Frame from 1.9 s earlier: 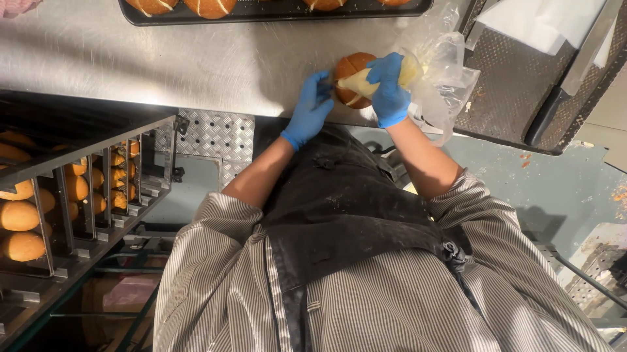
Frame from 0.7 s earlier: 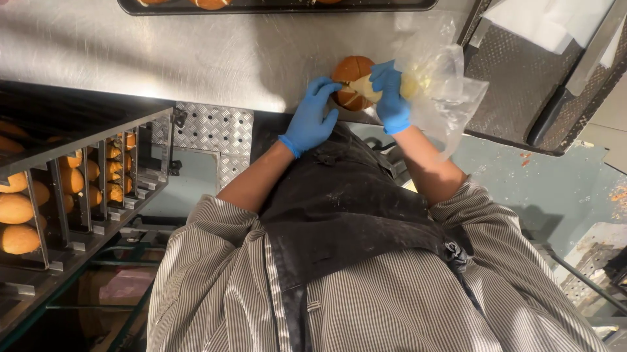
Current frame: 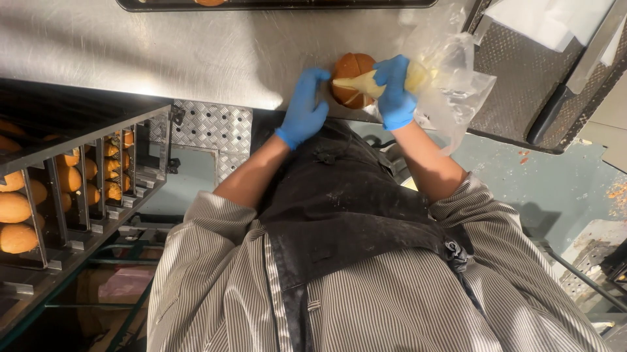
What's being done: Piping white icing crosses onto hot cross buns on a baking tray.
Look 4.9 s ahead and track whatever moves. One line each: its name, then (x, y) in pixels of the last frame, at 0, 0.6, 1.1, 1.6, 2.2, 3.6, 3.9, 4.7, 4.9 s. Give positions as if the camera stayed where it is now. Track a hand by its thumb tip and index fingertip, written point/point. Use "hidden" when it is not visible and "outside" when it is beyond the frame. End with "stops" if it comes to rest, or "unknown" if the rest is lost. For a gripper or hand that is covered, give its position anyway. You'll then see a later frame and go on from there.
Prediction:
clear piping bag of cream icing: (402, 76) (462, 74) (391, 102) (387, 93) (477, 71) (449, 63) (483, 67) (391, 84) (397, 83)
round scored bun: (355, 80) (352, 99) (348, 100) (347, 98) (369, 76) (371, 78) (366, 80) (354, 86) (356, 85)
left hand: (320, 102)/(326, 74) (325, 116)/(337, 95) (330, 123)/(333, 99) (322, 116)/(322, 93) (361, 111)/(345, 70) (337, 87)/(361, 55) (332, 96)/(354, 76) (336, 114)/(333, 86) (336, 111)/(331, 89)
right hand: (397, 62)/(385, 76) (470, 58)/(453, 64) (382, 91)/(371, 102) (382, 82)/(369, 94) (497, 54)/(473, 58) (452, 37)/(429, 61) (501, 45)/(480, 53) (374, 81)/(366, 92) (386, 76)/(376, 87)

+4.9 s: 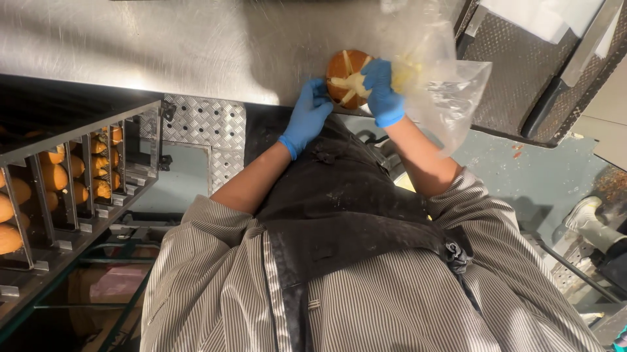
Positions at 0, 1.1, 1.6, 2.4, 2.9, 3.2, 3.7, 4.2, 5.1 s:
clear piping bag of cream icing: (392, 76) (509, 125) (492, 170) (494, 183) (488, 98) (463, 107) (480, 128) (473, 106) (452, 56)
round scored bun: (350, 78) outside outside outside outside outside hidden hidden hidden
round scored bun: hidden hidden outside outside (342, 60) stops
left hand: (329, 105)/(324, 82) outside outside outside (395, 123)/(424, 34) (484, 141)/(514, 55) (525, 167)/(521, 159) (507, 174)/(512, 170) (314, 85)/(319, 61)
right hand: (380, 68)/(370, 80) (537, 110)/(509, 122) (517, 168)/(493, 173) (519, 169)/(495, 173) (485, 82)/(460, 89) (428, 91)/(430, 68) (516, 116)/(467, 93) (500, 72)/(445, 41) (480, 16)/(458, 35)

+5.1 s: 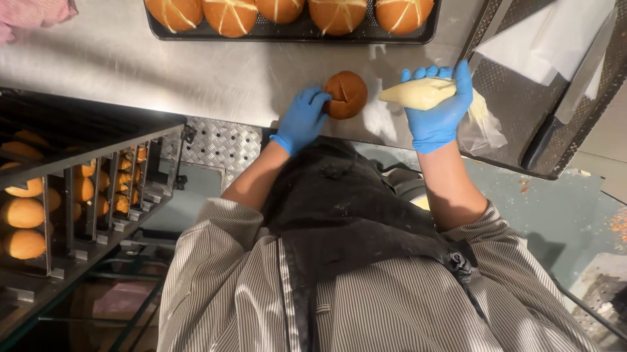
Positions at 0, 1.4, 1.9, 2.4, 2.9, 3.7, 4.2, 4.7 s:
clear piping bag of cream icing: (443, 94) (379, 94) (391, 91) (402, 91) (392, 90) (443, 77) (395, 83) (379, 79)
left hand: (324, 115)/(328, 95) (331, 128)/(327, 111) (324, 111)/(338, 85) (335, 124)/(343, 105) (330, 131)/(334, 114) (332, 116)/(338, 96) (327, 128)/(339, 107) (322, 127)/(324, 103)
right hand: (465, 63)/(447, 77) (362, 70)/(352, 92) (383, 65)/(370, 88) (393, 63)/(379, 85) (373, 68)/(365, 87) (450, 54)/(439, 62) (371, 70)/(366, 84) (354, 67)/(351, 88)

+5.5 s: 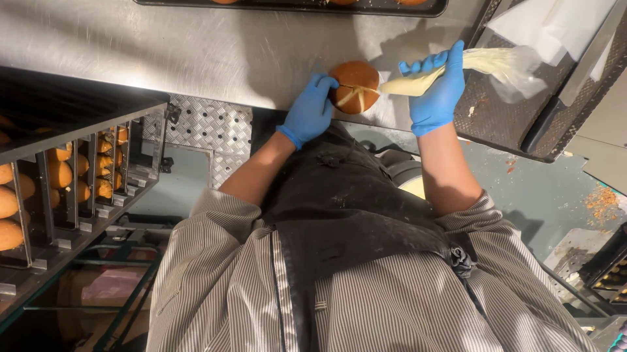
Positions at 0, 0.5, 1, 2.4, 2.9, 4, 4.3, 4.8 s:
clear piping bag of cream icing: (449, 66) (390, 67) (382, 58) (400, 83) (380, 70) (404, 96) (381, 91) (408, 99)
left hand: (326, 102)/(335, 84) (324, 114)/(334, 95) (319, 113)/(323, 93) (324, 111)/(333, 90) (327, 113)/(331, 87) (323, 115)/(337, 85) (317, 115)/(326, 87) (329, 112)/(334, 96)
right hand: (460, 46)/(441, 62) (366, 56)/(360, 73) (357, 50)/(354, 66) (375, 71)/(367, 86) (354, 61)/(350, 77) (392, 79)/(378, 93) (366, 75)/(357, 87) (400, 83)/(383, 96)

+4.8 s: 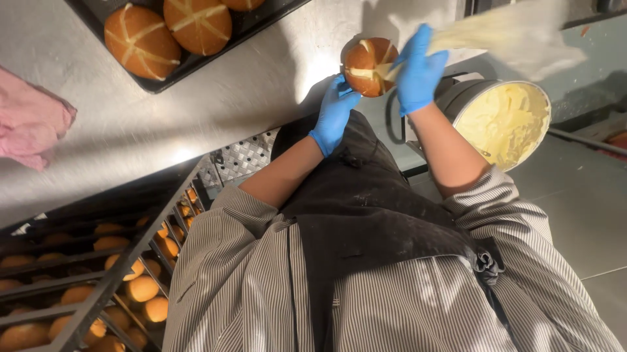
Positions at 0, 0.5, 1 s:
clear piping bag of cream icing: (439, 42) (591, 71) outside
round scored bun: (371, 66) (385, 50) outside
left hand: (358, 93)/(354, 75) (372, 63)/(366, 47) outside
right hand: (423, 30)/(408, 53) (609, 50)/(565, 72) outside

